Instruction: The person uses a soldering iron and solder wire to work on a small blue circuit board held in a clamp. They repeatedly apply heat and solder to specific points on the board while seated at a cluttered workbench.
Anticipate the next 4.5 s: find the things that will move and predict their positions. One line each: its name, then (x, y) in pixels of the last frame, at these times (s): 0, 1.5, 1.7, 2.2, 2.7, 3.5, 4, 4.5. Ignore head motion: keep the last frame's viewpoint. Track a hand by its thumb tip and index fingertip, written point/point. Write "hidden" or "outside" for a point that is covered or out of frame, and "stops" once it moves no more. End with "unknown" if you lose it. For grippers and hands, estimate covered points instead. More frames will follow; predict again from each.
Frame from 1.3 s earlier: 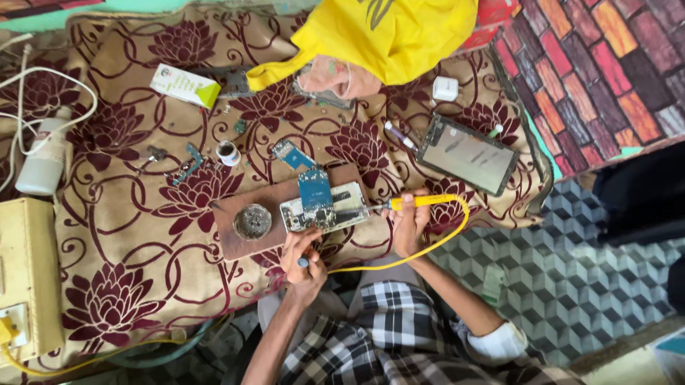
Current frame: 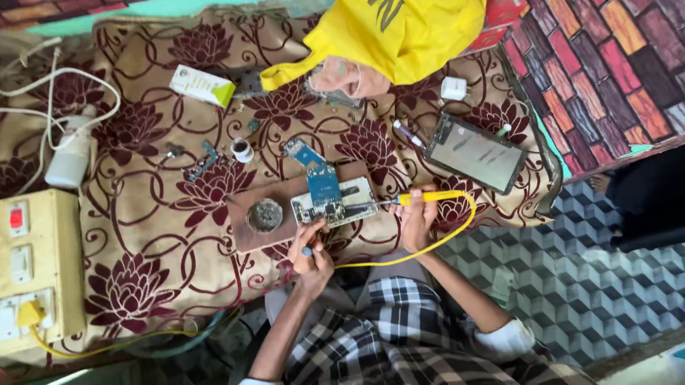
yellow soldering iron: (414, 198) (398, 185) (399, 200) (416, 184) (408, 193) stops
right hand: (416, 194)/(415, 193) (388, 184)/(390, 193) (392, 194)/(392, 202) (413, 180)/(409, 185) (410, 188)/(408, 191) stops

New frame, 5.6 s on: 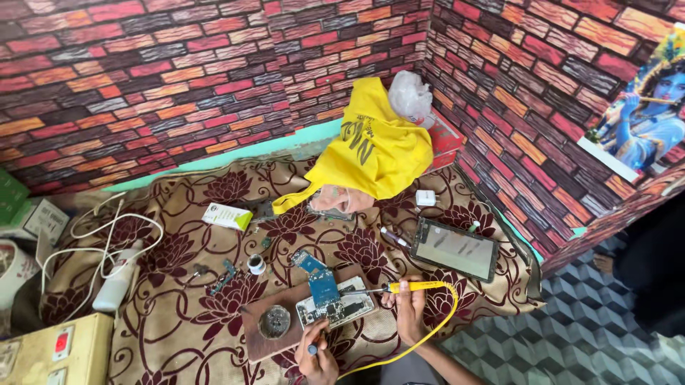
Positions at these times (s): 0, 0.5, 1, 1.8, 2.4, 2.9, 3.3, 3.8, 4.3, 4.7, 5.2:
yellow soldering iron: (405, 287) (410, 287) (411, 286) (390, 277) (394, 273) (384, 276) (374, 259) (371, 259) (368, 270) (384, 267) (385, 271)
orange screwdriver with blue-grey cap: (316, 342) (319, 341) (321, 335) (327, 345) (335, 358) (327, 355) stops
left hand: (322, 339)/(323, 321) (321, 337)/(325, 318) (324, 333)/(328, 322) (331, 339)/(333, 325) (343, 344)/(339, 334) (333, 343)/(332, 332) (334, 339)/(334, 329) (332, 346)/(331, 334) (330, 346)/(330, 333) (330, 345)/(333, 331) (334, 347)/(338, 332)
right hand: (404, 284)/(400, 286) (409, 283)/(405, 284) (410, 281)/(408, 282) (384, 273)/(386, 279) (387, 264)/(391, 269) (379, 271)/(383, 276) (358, 264)/(367, 269) (352, 272)/(363, 275) (352, 278)/(362, 280) (365, 271)/(375, 279) (369, 276)/(380, 281)

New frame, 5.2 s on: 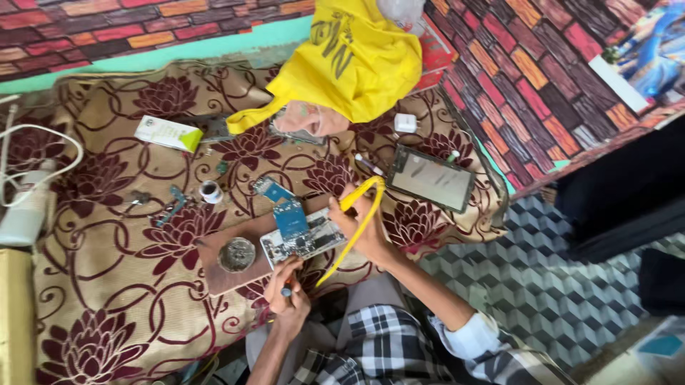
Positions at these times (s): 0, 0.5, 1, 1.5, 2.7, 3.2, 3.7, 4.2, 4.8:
yellow soldering iron: (351, 198) (379, 214) (377, 222) (377, 222) (377, 218) (377, 221) (378, 222) (378, 221) (357, 209)
right hand: (332, 202)/(345, 208) (377, 202)/(377, 210) (376, 212)/(377, 217) (376, 215)/(378, 219) (377, 213)/(378, 218) (376, 211)/(377, 218) (376, 214)/(378, 219) (377, 214)/(379, 219) (354, 200)/(357, 208)

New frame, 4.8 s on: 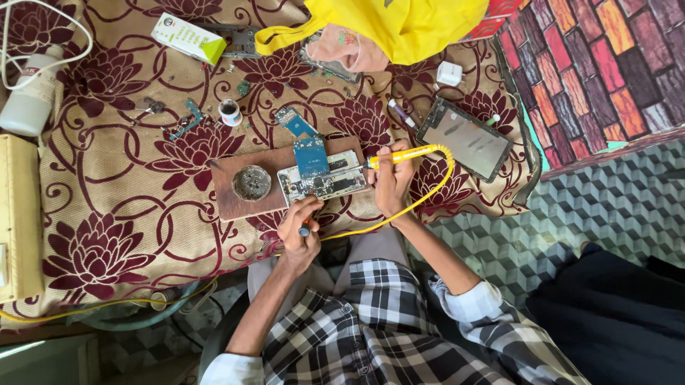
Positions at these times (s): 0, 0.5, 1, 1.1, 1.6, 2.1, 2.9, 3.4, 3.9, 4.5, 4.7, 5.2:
yellow soldering iron: (385, 159) (378, 136) (367, 120) (366, 125) (363, 136) (368, 134) (412, 173) (402, 177) (401, 175) (401, 168) (403, 162) (390, 151)
right hand: (383, 149)/(385, 158) (359, 135)/(370, 142) (342, 128)/(358, 133) (344, 134)/(361, 138) (342, 144)/(352, 145) (344, 135)/(360, 147) (415, 162)/(408, 166) (403, 165)/(401, 173) (402, 168)/(400, 174) (403, 159)/(397, 165) (401, 154)/(396, 162) (389, 140)/(390, 149)

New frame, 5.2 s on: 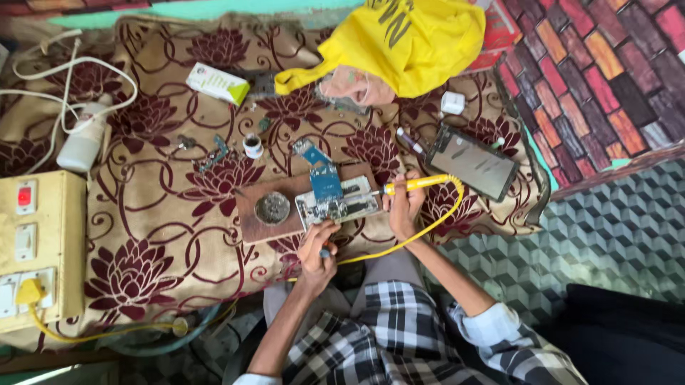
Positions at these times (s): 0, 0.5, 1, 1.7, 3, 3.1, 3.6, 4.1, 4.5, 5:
yellow soldering iron: (400, 186) (386, 180) (375, 164) (361, 164) (411, 192) (414, 194) (411, 207) (410, 207) (410, 209) (409, 197)
right hand: (399, 176)/(401, 184) (368, 175)/(379, 183) (354, 171)/(369, 174) (344, 177)/(352, 171) (407, 180)/(403, 193) (415, 185)/(407, 197) (411, 200)/(409, 207) (409, 200)/(408, 207) (410, 198)/(407, 204) (406, 188)/(404, 196)

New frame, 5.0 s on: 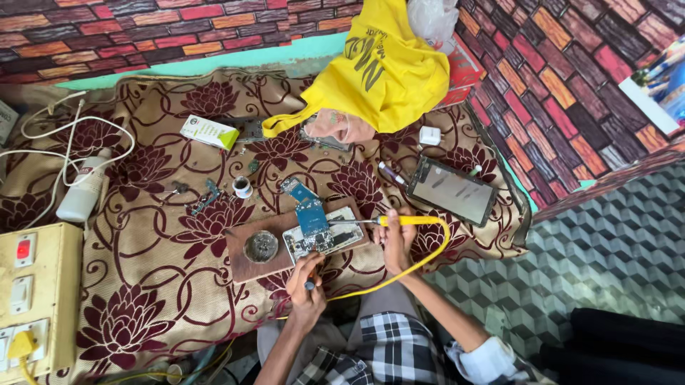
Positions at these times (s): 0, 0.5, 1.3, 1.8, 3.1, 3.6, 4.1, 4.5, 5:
yellow soldering iron: (394, 220) (384, 205) (327, 176) (345, 190) (400, 225) stops
right hand: (390, 211)/(389, 219) (376, 199)/(380, 207) (315, 190)/(334, 191) (327, 196)/(339, 198) (397, 216)/(397, 225) stops

